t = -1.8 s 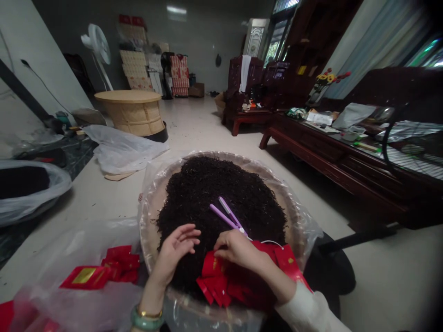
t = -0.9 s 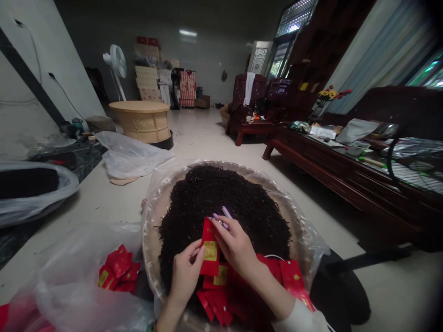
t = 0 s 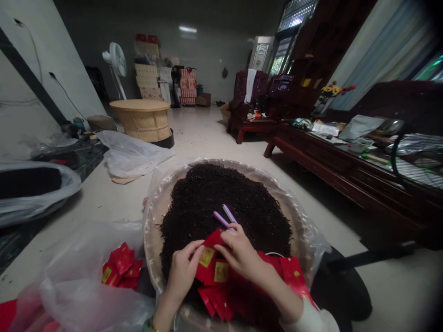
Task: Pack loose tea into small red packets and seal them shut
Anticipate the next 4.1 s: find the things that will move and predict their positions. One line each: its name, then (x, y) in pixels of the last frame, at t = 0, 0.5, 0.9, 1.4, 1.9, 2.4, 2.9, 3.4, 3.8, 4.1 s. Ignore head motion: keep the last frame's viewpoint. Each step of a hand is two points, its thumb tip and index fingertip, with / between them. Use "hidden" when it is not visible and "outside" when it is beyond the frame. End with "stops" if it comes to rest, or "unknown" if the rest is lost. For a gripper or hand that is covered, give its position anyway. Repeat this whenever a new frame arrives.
red tea packet with gold label: (210, 252) (204, 250) (202, 249) (203, 247) (178, 235) (172, 233) (177, 233) (190, 231) (198, 229) (198, 229)
left hand: (204, 247)/(207, 241) (185, 236)/(196, 239) (179, 231)/(192, 232) (195, 252)/(204, 233) (182, 237)/(174, 222) (178, 235)/(169, 222) (182, 236)/(174, 222) (193, 235)/(187, 219) (201, 232)/(197, 216) (201, 233)/(196, 217)
right hand: (217, 243)/(218, 251) (209, 250)/(198, 253) (210, 251)/(194, 247) (203, 239)/(187, 253) (196, 257)/(197, 220) (184, 252)/(185, 235) (195, 241)/(193, 233) (220, 200)/(214, 204) (228, 190)/(218, 195) (222, 194)/(204, 203)

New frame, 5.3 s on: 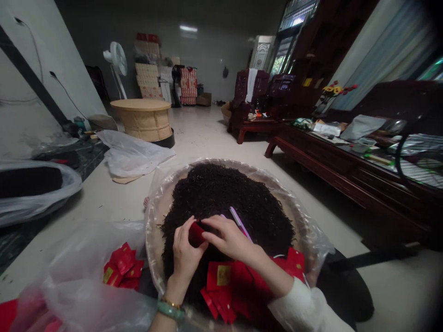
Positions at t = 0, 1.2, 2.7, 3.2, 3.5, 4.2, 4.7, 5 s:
red tea packet with gold label: (197, 234) (193, 233) (206, 240) (205, 247) (204, 254) stops
left hand: (203, 234)/(194, 218) (197, 233)/(189, 215) (213, 259)/(208, 237) (204, 238)/(209, 233) (208, 239)/(209, 236) (211, 237)/(210, 234) (218, 248)/(214, 239) (219, 251)/(214, 239)
right hand: (205, 231)/(198, 219) (214, 227)/(206, 227) (208, 223)/(216, 231) (205, 233)/(217, 241) (205, 240)/(214, 246) (217, 209)/(216, 210) (206, 229)/(209, 236) (207, 233)/(210, 232)

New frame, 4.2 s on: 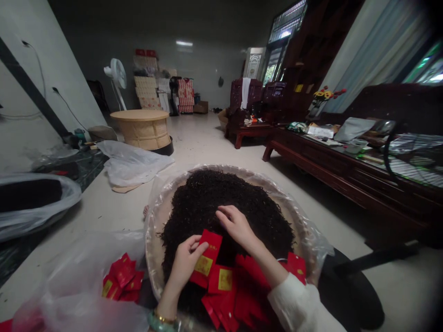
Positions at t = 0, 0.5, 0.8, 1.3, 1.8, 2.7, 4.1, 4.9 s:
purple handheld heat sealer: (236, 227) (236, 227) (236, 227) (236, 227) (236, 227) (232, 225) (219, 239) (219, 241)
red tea packet with gold label: (206, 259) (205, 260) (203, 261) (208, 265) (208, 264) (201, 259) (211, 265) (210, 269)
left hand: (210, 243)/(209, 241) (216, 254)/(213, 245) (217, 257)/(213, 245) (223, 272)/(218, 256) (223, 268)/(217, 257) (213, 246)/(210, 243) (214, 245)/(213, 238) (207, 235)/(209, 233)
right hand: (216, 214)/(214, 216) (205, 235)/(208, 242) (206, 239)/(209, 238) (208, 271)/(212, 268) (208, 256)/(222, 263) (228, 227)/(231, 215) (219, 242)/(221, 249) (219, 244)/(219, 251)

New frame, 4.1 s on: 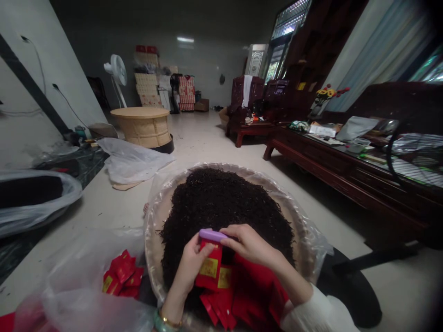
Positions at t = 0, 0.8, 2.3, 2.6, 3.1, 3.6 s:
purple handheld heat sealer: (218, 237) (217, 239) (216, 239) (217, 240) (230, 221) (238, 231)
red tea packet with gold label: (210, 263) (209, 267) (206, 267) (207, 268) (203, 264) (214, 276)
left hand: (213, 243)/(213, 236) (206, 233)/(208, 231) (209, 236)/(214, 234) (209, 237)/(214, 236) (208, 234)/(207, 235) (214, 240)/(213, 251)
right hand: (219, 240)/(220, 247) (218, 242)/(218, 249) (218, 243)/(219, 248) (219, 244)/(218, 247) (232, 226)/(229, 219) (213, 246)/(219, 253)

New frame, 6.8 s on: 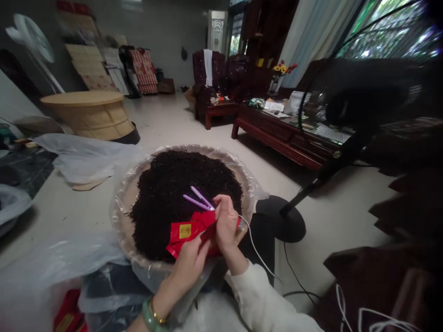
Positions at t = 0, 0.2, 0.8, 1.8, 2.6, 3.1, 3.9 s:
red tea packet with gold label: (183, 231) (180, 234) (172, 240) (167, 218) (170, 210) (170, 212) (170, 215)
red tea packet: (236, 241) (221, 221) hidden hidden hidden hidden hidden
left hand: (210, 245)/(211, 244) (180, 234)/(176, 244) (169, 232)/(169, 239) (156, 206)/(166, 215) (166, 216)/(163, 200) (166, 219)/(167, 200) (163, 222)/(166, 203)

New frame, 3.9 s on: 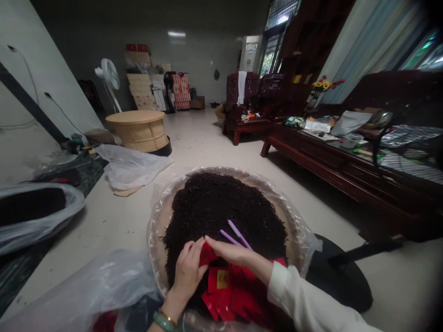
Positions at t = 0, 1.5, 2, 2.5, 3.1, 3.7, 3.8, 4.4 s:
red tea packet with gold label: (207, 253) (184, 240) (186, 240) (194, 236) (208, 231) (209, 229) (207, 230) (199, 237)
handful of dark tea leaves: hidden hidden hidden hidden (224, 215) (214, 220) hidden hidden
left hand: (199, 260)/(205, 239) (189, 242)/(180, 231) (191, 242)/(182, 230) (198, 238)/(191, 227) (208, 236)/(203, 222) (210, 234)/(204, 221) (210, 233)/(203, 220) (205, 235)/(196, 223)
right hand: (203, 235)/(195, 256) (196, 243)/(199, 219) (202, 249)/(200, 244) unknown

